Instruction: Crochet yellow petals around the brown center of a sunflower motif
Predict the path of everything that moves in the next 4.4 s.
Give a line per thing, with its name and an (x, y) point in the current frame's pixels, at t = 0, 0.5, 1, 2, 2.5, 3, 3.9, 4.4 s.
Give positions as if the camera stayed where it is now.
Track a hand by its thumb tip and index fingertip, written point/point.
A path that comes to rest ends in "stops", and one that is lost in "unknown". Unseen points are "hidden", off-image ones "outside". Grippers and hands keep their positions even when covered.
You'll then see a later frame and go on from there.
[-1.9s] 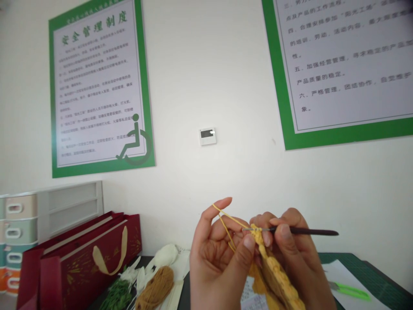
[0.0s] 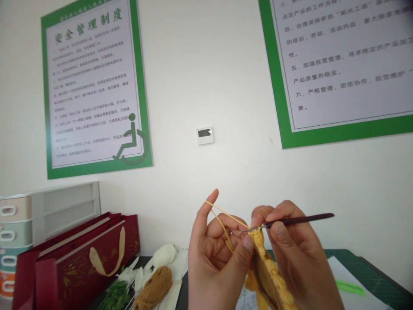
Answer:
dark-handled crochet hook: (289, 221) (293, 223) (296, 223) (340, 237) (312, 286) (298, 281) (283, 217) (294, 270)
yellow yarn strand: (225, 213) (225, 213) (228, 213) (227, 215) (225, 216) (223, 216) (225, 213) (244, 218)
left hand: (254, 230)/(215, 191) (254, 231)/(213, 192) (258, 232)/(220, 192) (255, 233)/(219, 194) (253, 231)/(215, 196) (255, 231)/(217, 199) (257, 230)/(218, 194) (266, 243)/(250, 205)
right hand: (273, 222)/(274, 226) (278, 224)/(276, 228) (277, 223)/(275, 227) (302, 234)/(298, 237) (285, 253)/(289, 270) (267, 247)/(267, 253) (273, 213)/(273, 236) (274, 251)/(281, 265)

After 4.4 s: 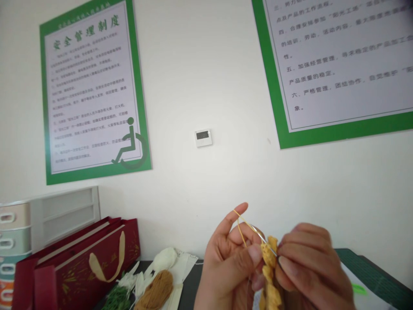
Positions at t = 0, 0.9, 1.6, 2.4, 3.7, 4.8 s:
dark-handled crochet hook: (290, 270) (293, 225) (327, 233) (329, 261) (326, 264) (318, 274)
crocheted sunflower motif: (270, 277) (275, 277) (266, 286) (268, 280) (272, 281) (259, 262)
yellow yarn strand: (243, 220) (229, 214) (232, 220) (231, 219) (228, 220) (222, 223)
left hand: (264, 244)/(248, 207) (262, 240)/(225, 196) (259, 242)/(231, 201) (259, 245)/(229, 202) (257, 241)/(223, 200) (247, 237)/(219, 206)
right hand: (272, 253)/(278, 266) (276, 227)/(272, 227) (304, 240)/(298, 239) (295, 257)/(302, 252) (297, 260)/(299, 253) (272, 263)/(265, 251)

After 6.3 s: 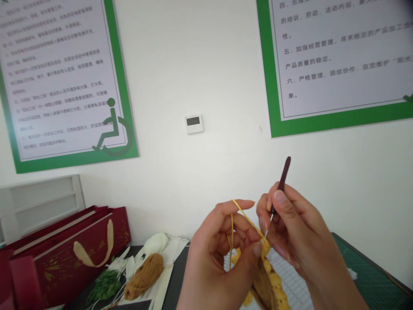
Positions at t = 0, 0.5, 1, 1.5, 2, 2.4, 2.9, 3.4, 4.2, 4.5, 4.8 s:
dark-handled crochet hook: (277, 196) (272, 199) (267, 200) (271, 199) (269, 204) (275, 203) (312, 219) (310, 259) (296, 264) (285, 258) (279, 256)
crocheted sunflower motif: (263, 281) (269, 284) (260, 269) (262, 262) (261, 262) (257, 264) (254, 264) (254, 260) (252, 257) (247, 253) (247, 248)
yellow yarn strand: (245, 215) (245, 217) (222, 209) (220, 207) (219, 206) (221, 207) (221, 206) (219, 204) (216, 202) stops
left hand: (264, 241)/(255, 207) (266, 244)/(254, 207) (242, 225)/(230, 194) (240, 225)/(227, 195) (244, 226)/(227, 193) (245, 228)/(226, 194) (242, 223)/(225, 192) (243, 222)/(223, 190) (243, 220)/(220, 191) (241, 219)/(217, 190) (246, 217)/(218, 189)
right hand: (272, 187)/(268, 214) (266, 190)/(262, 217) (263, 204)/(258, 203) (259, 204)/(256, 205) (250, 210)/(256, 208) (262, 206)/(267, 203) (286, 219)/(296, 222) (275, 234)/(288, 252) (273, 238)/(255, 230) (264, 245)/(263, 252) (255, 232)/(253, 229)

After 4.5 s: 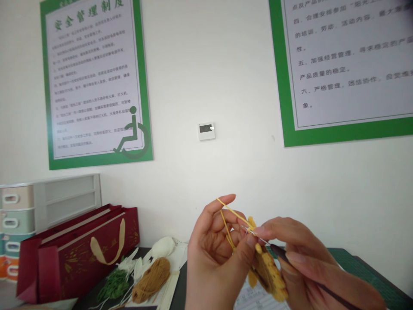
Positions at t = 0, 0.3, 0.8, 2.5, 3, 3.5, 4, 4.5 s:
dark-handled crochet hook: (308, 275) (300, 272) (308, 271) hidden (286, 216) (320, 231) (276, 238) (293, 217)
crocheted sunflower motif: (266, 265) (266, 260) (274, 264) (267, 277) (261, 278) (269, 278) stops
yellow yarn strand: (232, 211) (233, 211) (233, 210) (243, 212) (241, 218) (251, 219) (245, 208) (250, 222)
left hand: (259, 230)/(233, 199) (265, 228)/(235, 198) (268, 231)/(228, 193) (268, 244)/(243, 196) (265, 250)/(247, 201) (273, 263)/(259, 203) (272, 248)/(249, 198) (282, 261)/(262, 210)
right hand: (284, 259)/(286, 265) (273, 245)/(273, 241) (286, 253)/(292, 255) unknown

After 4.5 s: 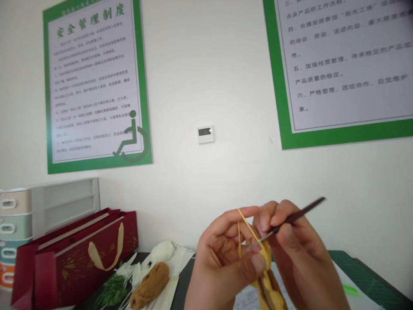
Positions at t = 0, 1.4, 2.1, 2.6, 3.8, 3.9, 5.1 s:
dark-handled crochet hook: (289, 220) (312, 223) (317, 231) (288, 221) (281, 221) (277, 221) (271, 221)
crocheted sunflower motif: (267, 282) (266, 279) (266, 277) (269, 279) (247, 279) (248, 278) (257, 257)
yellow yarn strand: (248, 225) (245, 223) (238, 220) (235, 222) (237, 225) (237, 224) (230, 222)
left hand: (278, 263)/(259, 213) (267, 255)/(255, 215) (265, 244)/(248, 213) (264, 241)/(244, 214) (248, 247)/(242, 220) (249, 244)/(241, 218) (257, 232)/(235, 212)
right hand: (284, 220)/(278, 229) (299, 228)/(291, 230) (295, 232)/(292, 232) (278, 224)/(274, 226) (280, 214)/(274, 232) (276, 213)/(272, 233) (266, 213)/(265, 241)

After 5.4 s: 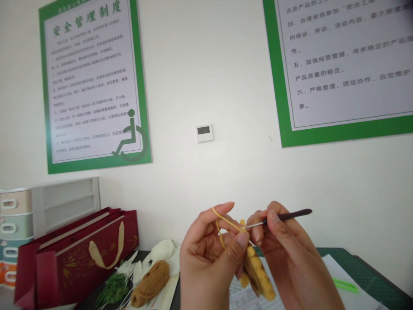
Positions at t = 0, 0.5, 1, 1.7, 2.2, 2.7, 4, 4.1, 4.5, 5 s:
dark-handled crochet hook: (279, 219) (286, 216) (299, 224) (286, 220) (286, 218) (291, 212) (276, 258) (282, 274) (299, 213) (277, 254)
crocheted sunflower motif: (254, 265) (260, 285) (259, 292) (261, 275) (259, 273) (256, 280) (250, 279) (254, 272) (247, 279) (254, 277)
yellow yarn strand: (226, 220) (242, 226) (244, 238) (238, 217) (231, 216) (232, 219) (231, 215) (228, 215) (233, 222) (235, 215)
left hand: (252, 229)/(231, 206) (262, 260)/(251, 207) (262, 274)/(252, 237) (266, 238)/(247, 211) (258, 235)/(237, 205) (257, 236)/(237, 211) (257, 233)/(236, 209) (252, 229)/(234, 209) (252, 237)/(241, 216) (256, 235)/(240, 207)
right hand: (271, 213)/(266, 233) (283, 217)/(275, 227) (293, 221)/(283, 235) (267, 223)/(263, 224) (268, 220)/(264, 223) (280, 216)/(275, 219) (256, 245)/(254, 252) (257, 245)/(252, 249) (280, 214)/(273, 225) (259, 239)/(255, 249)

